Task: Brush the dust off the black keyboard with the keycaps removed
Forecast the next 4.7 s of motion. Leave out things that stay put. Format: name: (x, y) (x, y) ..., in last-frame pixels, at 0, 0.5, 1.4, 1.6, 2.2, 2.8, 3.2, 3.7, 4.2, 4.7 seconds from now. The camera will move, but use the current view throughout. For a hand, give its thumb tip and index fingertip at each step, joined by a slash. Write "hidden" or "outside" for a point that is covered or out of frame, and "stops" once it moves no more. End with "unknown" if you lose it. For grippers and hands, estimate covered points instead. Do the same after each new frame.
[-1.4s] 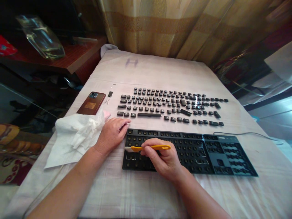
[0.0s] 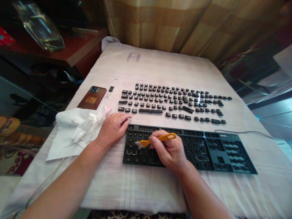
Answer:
small yellow-handled brush: (156, 140) (156, 140) (154, 146) (160, 144) (149, 149) (146, 147) (150, 145) (161, 143) (153, 149) (157, 147)
right hand: (153, 137)/(150, 143) (153, 137)/(150, 144) (153, 145)/(148, 148) (157, 142)/(151, 145) (146, 148)/(143, 151) (143, 145)/(139, 148) (146, 143)/(143, 145) (156, 140)/(153, 144) (148, 147)/(145, 149) (153, 144)/(150, 147)

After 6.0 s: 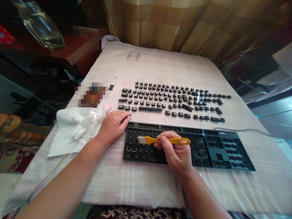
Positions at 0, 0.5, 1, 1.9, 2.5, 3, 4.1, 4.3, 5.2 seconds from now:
small yellow-handled brush: (164, 141) (163, 143) (173, 139) (172, 139) (172, 138) (163, 144) (169, 141) (162, 144) (159, 144)
left hand: (128, 118)/(132, 116) (128, 118)/(131, 116) (128, 117)/(131, 117) (130, 119)/(130, 122) stops
right hand: (160, 138)/(156, 141) (160, 139)/(157, 145) (173, 133)/(166, 139) (168, 139)/(163, 136) (169, 138)/(163, 137) (159, 142)/(153, 143) (164, 140)/(159, 141) (159, 143)/(155, 144) (155, 145)/(149, 144)

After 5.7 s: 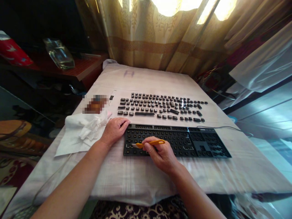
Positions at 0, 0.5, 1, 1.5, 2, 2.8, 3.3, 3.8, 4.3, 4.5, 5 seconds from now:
small yellow-handled brush: (149, 144) (152, 138) (151, 140) (148, 141) (149, 141) (149, 144) (148, 143) (144, 145) (146, 145) (148, 143) (157, 139)
right hand: (146, 143)/(142, 146) (148, 137)/(146, 137) (145, 138)/(145, 139) (144, 140)/(142, 141) (145, 140)/(144, 143) (146, 142)/(144, 147) (146, 141)/(142, 143) (140, 145)/(137, 146) (143, 144)/(139, 146) (144, 142)/(141, 144) (154, 138)/(150, 140)

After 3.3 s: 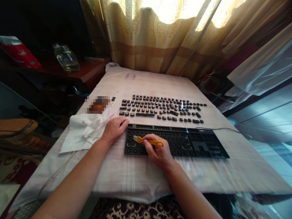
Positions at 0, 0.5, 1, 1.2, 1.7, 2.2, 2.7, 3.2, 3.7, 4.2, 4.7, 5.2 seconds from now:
small yellow-handled brush: (149, 142) (144, 144) (146, 144) (148, 142) (157, 138) (156, 141) (157, 141) (162, 140) (159, 140) (157, 140) (157, 142) (159, 142)
right hand: (146, 140)/(143, 142) (141, 144)/(138, 144) (143, 143)/(140, 144) (145, 141)/(142, 143) (154, 137)/(150, 139) (154, 139)/(150, 143) (153, 139)/(150, 142) (159, 137)/(156, 142) (157, 137)/(154, 141) (153, 138)/(150, 140) (154, 139)/(151, 144) (156, 139)/(152, 144)

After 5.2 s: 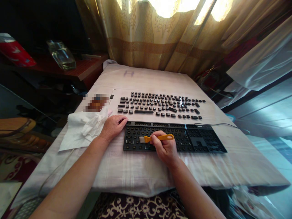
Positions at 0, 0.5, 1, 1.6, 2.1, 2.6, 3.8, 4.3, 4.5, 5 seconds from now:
small yellow-handled brush: (157, 138) (162, 137) (163, 138) (179, 122) (179, 123) (178, 125) (152, 136) (156, 123) (155, 125) (155, 128)
left hand: (127, 120)/(127, 122) (127, 120)/(127, 122) (127, 120)/(127, 122) (126, 116)/(126, 118) (125, 116)/(126, 118) (126, 116)/(127, 115) (127, 117)/(128, 117) (127, 116)/(128, 117) (129, 112)/(130, 113) (130, 112)/(133, 112)
right hand: (154, 136)/(151, 140) (158, 134)/(154, 138) (159, 135)/(156, 140) (173, 119)/(170, 123) (173, 120)/(169, 124) (174, 123)/(170, 125) (146, 134)/(143, 138) (148, 124)/(148, 126) (147, 125)/(147, 127) (148, 128)/(147, 131)

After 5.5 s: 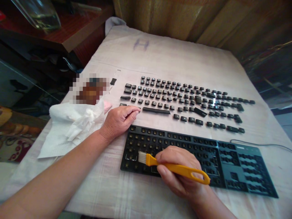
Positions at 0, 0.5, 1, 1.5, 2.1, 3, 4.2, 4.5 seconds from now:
small yellow-handled brush: (173, 168) (169, 163) (176, 165) (175, 163) (172, 158) (187, 157) (175, 160) (172, 161)
right hand: (159, 163)/(156, 166) (157, 160)/(155, 163) (162, 161)/(161, 166) (163, 156)/(161, 163) (162, 153)/(160, 160) (174, 151)/(173, 159) (167, 156)/(167, 166) (163, 157)/(162, 166)

